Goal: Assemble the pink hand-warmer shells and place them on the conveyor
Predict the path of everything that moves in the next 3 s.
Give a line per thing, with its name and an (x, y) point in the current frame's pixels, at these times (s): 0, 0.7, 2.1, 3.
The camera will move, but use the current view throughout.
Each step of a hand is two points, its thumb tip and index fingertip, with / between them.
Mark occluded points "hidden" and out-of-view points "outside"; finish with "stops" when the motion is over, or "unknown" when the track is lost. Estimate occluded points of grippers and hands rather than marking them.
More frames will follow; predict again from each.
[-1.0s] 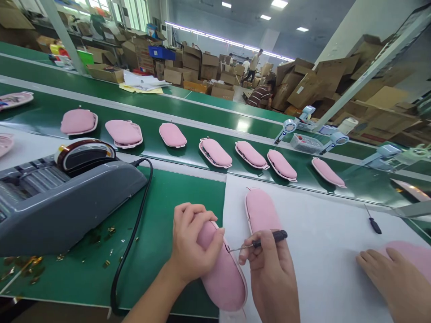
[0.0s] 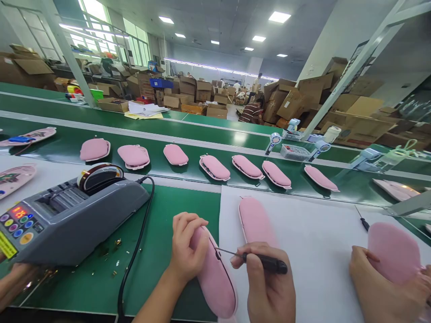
black-handled screwdriver: (259, 260) (258, 278) (241, 233) (266, 273)
left hand: (201, 230)/(208, 226) (201, 227)/(205, 227) (203, 230)/(204, 235) (203, 229)/(202, 235)
right hand: (256, 252)/(248, 252) (250, 264)/(249, 264) (243, 218)/(242, 230) (270, 254)/(262, 268)

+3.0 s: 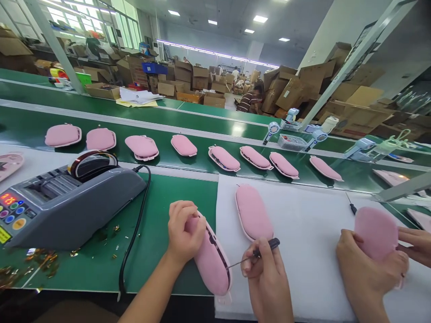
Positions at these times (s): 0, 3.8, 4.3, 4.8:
pink hand-warmer shell: (209, 257) hidden hidden (202, 241)

